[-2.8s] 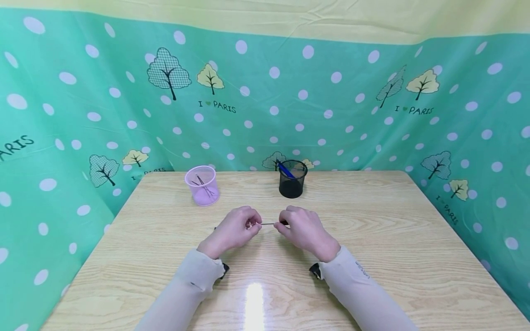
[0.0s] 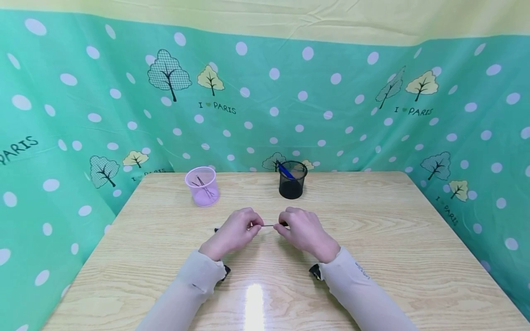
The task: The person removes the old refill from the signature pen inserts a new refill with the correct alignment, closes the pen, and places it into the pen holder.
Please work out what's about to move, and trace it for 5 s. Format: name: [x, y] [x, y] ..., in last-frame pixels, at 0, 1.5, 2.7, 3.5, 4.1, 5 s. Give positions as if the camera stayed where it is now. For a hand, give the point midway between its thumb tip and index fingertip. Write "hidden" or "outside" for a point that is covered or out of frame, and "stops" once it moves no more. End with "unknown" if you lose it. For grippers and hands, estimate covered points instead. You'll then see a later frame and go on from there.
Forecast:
thin pen refill: [268, 225] [267, 224] [266, 225] [261, 222] [255, 222] [257, 218]
left hand: [258, 228] [254, 226] [257, 228] [251, 225] [245, 225] [247, 221]

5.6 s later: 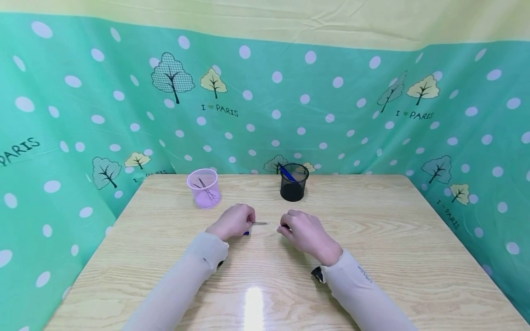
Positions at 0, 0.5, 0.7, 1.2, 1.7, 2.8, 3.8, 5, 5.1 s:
left hand: [247, 225] [245, 225] [244, 225] [244, 225] [242, 223] [217, 216] [201, 189] [206, 182] [202, 181]

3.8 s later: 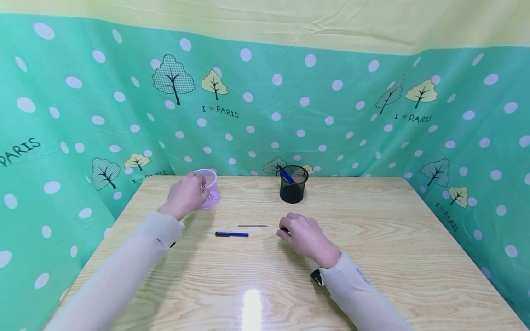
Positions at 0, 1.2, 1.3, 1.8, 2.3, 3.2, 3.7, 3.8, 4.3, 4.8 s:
left hand: [201, 190] [206, 183] [202, 182] [201, 179] [200, 180] [196, 189] [198, 187] [199, 185] [196, 178] [188, 176]

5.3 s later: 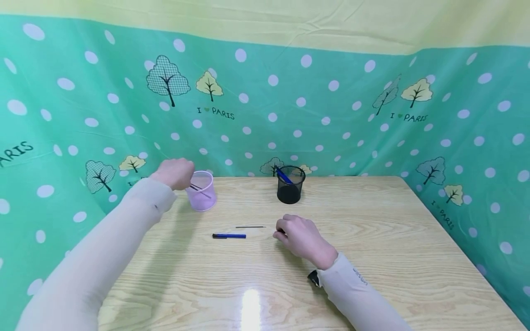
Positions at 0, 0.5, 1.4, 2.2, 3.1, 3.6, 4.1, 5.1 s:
thin pen refill: [196, 186] [193, 181] [198, 177] [215, 180] [243, 200] [248, 206] [250, 213] [255, 216]
left hand: [179, 181] [175, 180] [181, 184] [201, 189] [236, 210] [246, 216] [252, 219] [257, 220]

